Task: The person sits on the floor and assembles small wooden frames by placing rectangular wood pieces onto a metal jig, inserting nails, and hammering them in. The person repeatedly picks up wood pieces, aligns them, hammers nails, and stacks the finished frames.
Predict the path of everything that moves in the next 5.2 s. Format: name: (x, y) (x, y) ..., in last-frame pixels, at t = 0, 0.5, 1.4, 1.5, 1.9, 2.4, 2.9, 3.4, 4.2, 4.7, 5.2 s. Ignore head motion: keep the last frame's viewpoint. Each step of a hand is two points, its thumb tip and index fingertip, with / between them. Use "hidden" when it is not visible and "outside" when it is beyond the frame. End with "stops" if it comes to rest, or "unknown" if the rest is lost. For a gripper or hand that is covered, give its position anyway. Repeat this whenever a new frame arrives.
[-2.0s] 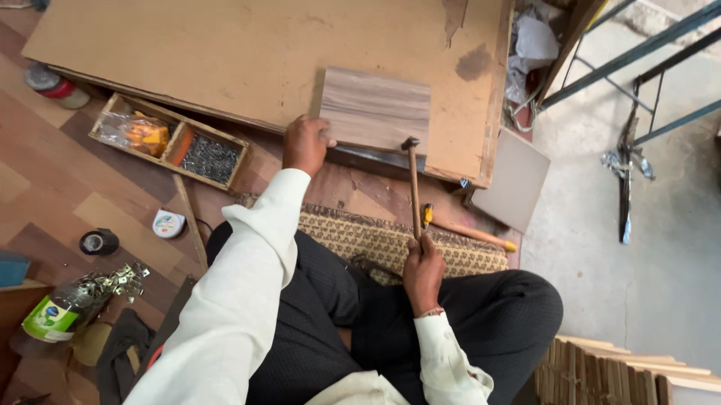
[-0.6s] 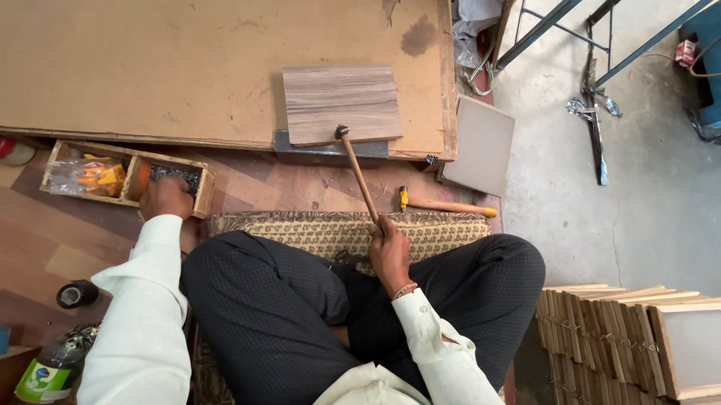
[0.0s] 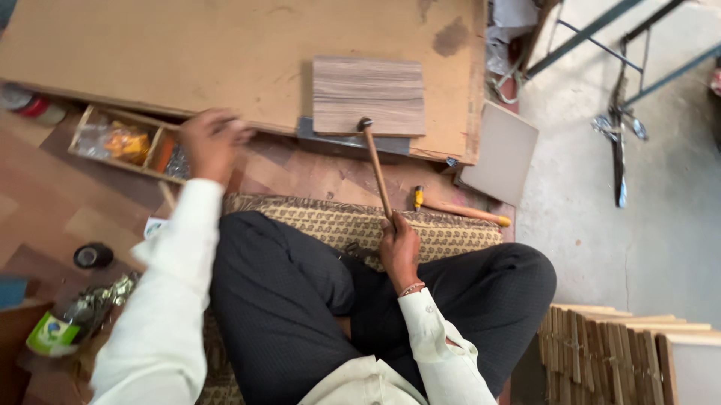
wood-grain frame panel: (367, 97) (367, 97) (367, 97) (367, 97) (367, 97) (369, 93) (371, 93) (370, 93) (384, 130) (358, 125) (363, 119)
dark-headed hammer with long wooden handle: (379, 173) (378, 173) (373, 169) (370, 166) (375, 173) (377, 164) (387, 161) (394, 166) (432, 189) (406, 196) (404, 196)
left hand: (239, 126)/(237, 117) (334, 127)/(334, 122) (341, 129)/(342, 128) (342, 126)/(342, 127) (338, 130)/(342, 127) (334, 128)/(331, 128) (332, 123)/(331, 124) (334, 127)/(329, 124) (353, 160)/(354, 164) (330, 153)/(330, 149) (313, 122)/(304, 118)
right hand: (385, 220)/(392, 212) (386, 218)/(394, 209) (386, 219)/(391, 205) (386, 219)/(391, 204) (389, 220)/(393, 211) (392, 214)/(395, 200) (398, 217)/(404, 202) (403, 215)/(405, 206) (371, 179)/(367, 176) (446, 147)/(446, 132) (396, 179)/(401, 170)

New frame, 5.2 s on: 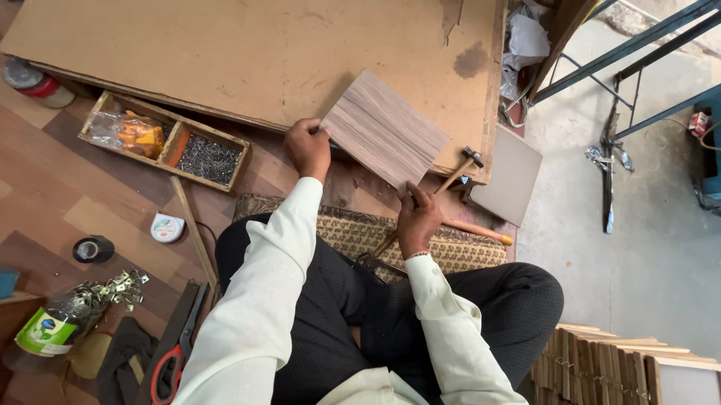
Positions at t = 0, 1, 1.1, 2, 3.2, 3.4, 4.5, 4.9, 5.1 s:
wood-grain frame panel: (383, 132) (378, 108) (376, 107) (368, 108) stops
left hand: (328, 129)/(319, 124) (322, 129)/(321, 126) (323, 128)/(321, 124) (221, 154)/(219, 146) (387, 137)/(388, 142) (391, 144)/(394, 142) (393, 147)/(397, 146) (388, 146)/(390, 142) (381, 146)/(384, 144)
right hand: (406, 191)/(411, 183) (422, 158)/(427, 147) (420, 155)/(425, 144) (415, 179)/(413, 148) (411, 181)/(410, 145) (411, 182)/(409, 146) (417, 244)/(427, 224) (422, 244)/(433, 225) (426, 237)/(434, 219)

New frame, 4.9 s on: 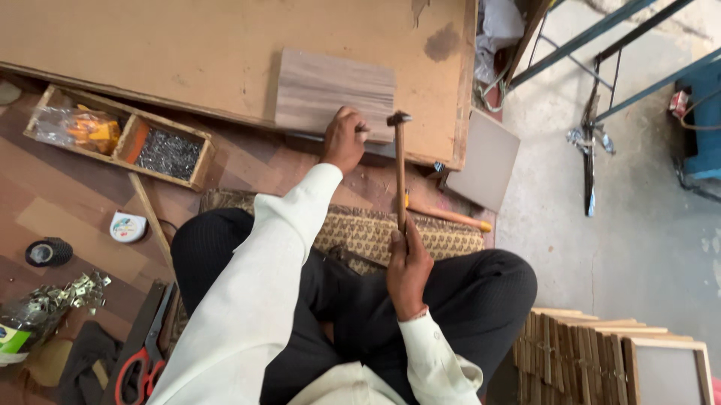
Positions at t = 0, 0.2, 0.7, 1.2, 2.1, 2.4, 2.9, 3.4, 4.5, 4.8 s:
wood-grain frame panel: (336, 94) (334, 95) (334, 94) (334, 95) (334, 95) (333, 95) (360, 98) stops
dark-headed hammer with long wooden handle: (401, 182) (405, 171) (395, 179) (430, 152) (398, 185) (389, 179) (365, 175) stops
left hand: (362, 134)/(363, 130) (355, 134)/(358, 133) (356, 134)/(362, 129) (358, 133)/(360, 130) (357, 133)/(360, 130) (289, 130)/(291, 121) (310, 130)/(314, 119) (188, 139)/(189, 137) (281, 113)/(285, 113) (318, 123)/(317, 120)
right hand: (397, 233)/(408, 213) (401, 226)/(409, 207) (399, 225)/(406, 208) (424, 216)/(429, 204) (399, 227)/(404, 219) (389, 222)/(394, 214) (373, 219)/(377, 206) (370, 218)/(373, 204) (370, 217)/(377, 206) (371, 219)/(378, 208)

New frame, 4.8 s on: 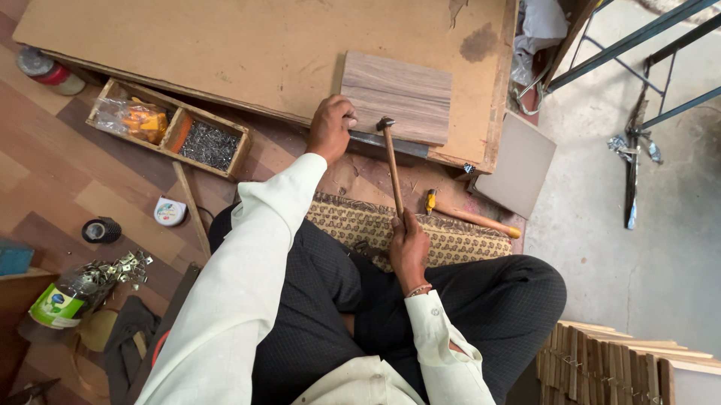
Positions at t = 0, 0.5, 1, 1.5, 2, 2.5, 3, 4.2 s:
dark-headed hammer with long wooden handle: (394, 174) (394, 175) (394, 175) (387, 166) (399, 161) (423, 141) (402, 158) (463, 176)
left hand: (350, 121)/(350, 118) (354, 122)/(353, 120) (358, 125)/(356, 121) (359, 125)/(359, 123) (357, 122)/(355, 119) (346, 121)/(349, 110) (345, 120)/(350, 108) (347, 111)/(330, 87)
right hand: (398, 219)/(405, 208) (396, 219)/(404, 209) (397, 220)/(403, 209) (398, 214)/(403, 200) (408, 213)/(415, 198) (416, 203)/(421, 191) (413, 208)/(419, 195) (415, 172)/(423, 151)

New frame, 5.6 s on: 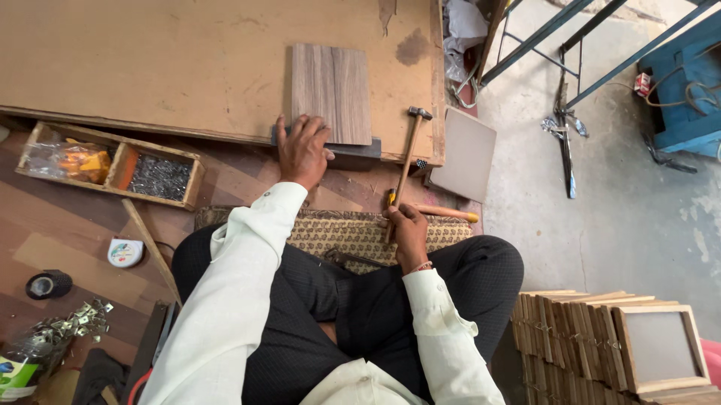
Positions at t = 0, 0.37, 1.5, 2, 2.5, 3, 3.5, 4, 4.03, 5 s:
dark-headed hammer with long wooden handle: (404, 172) (408, 170) (402, 174) (400, 173) (399, 173) (406, 172) (366, 176) (374, 174) (378, 170) (363, 171)
left hand: (329, 153)/(328, 134) (265, 125)/(261, 115) (162, 172)/(163, 165) (286, 131)/(289, 130) (320, 135)/(323, 132) (326, 137)/(327, 136) (329, 137)/(328, 135) (324, 136)/(328, 133) (323, 134)/(327, 131) (323, 129)/(321, 113)
right hand: (392, 207)/(389, 204) (399, 202)/(391, 201) (389, 206)/(382, 205) (386, 206)/(379, 203) (382, 206)/(376, 207) (399, 200)/(388, 199) (381, 227)/(384, 212) (384, 225)/(389, 211) (386, 224)/(391, 210) (381, 225)/(383, 211)

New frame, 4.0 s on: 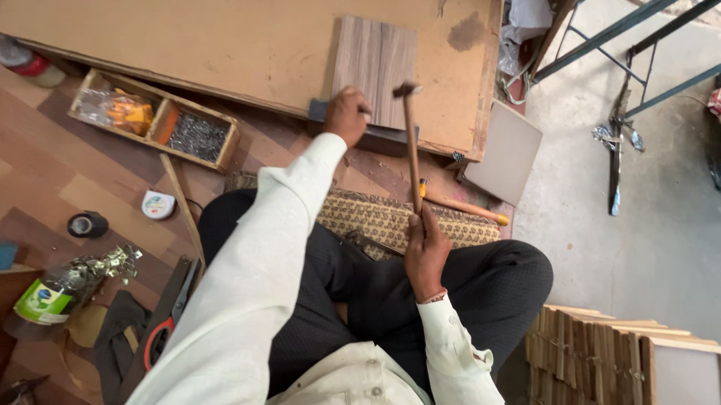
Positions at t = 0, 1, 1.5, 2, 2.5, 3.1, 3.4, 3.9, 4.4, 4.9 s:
wood-grain frame panel: (374, 72) (375, 72) (374, 71) (373, 72) (365, 87) (349, 106) stops
dark-headed hammer with long wooden handle: (413, 158) (397, 156) (398, 163) (437, 172) (421, 177) (440, 178) stops
left hand: (361, 114)/(366, 112) (362, 109)/(362, 92) (359, 108)/(363, 94) (339, 114)/(334, 91) (348, 119)/(342, 126) (422, 180)/(423, 176) (377, 199)/(368, 179) (145, 266)/(131, 251) (155, 250)/(151, 240) (134, 252)/(129, 248)
right hand: (414, 215)/(421, 201) (408, 214)/(412, 201) (412, 214)/(418, 202) (432, 206)/(420, 203) (419, 205)/(409, 208) (442, 202)/(446, 193) (446, 192)/(449, 185) (451, 190)/(452, 182) (451, 194)/(451, 188) (451, 197)/(452, 189)

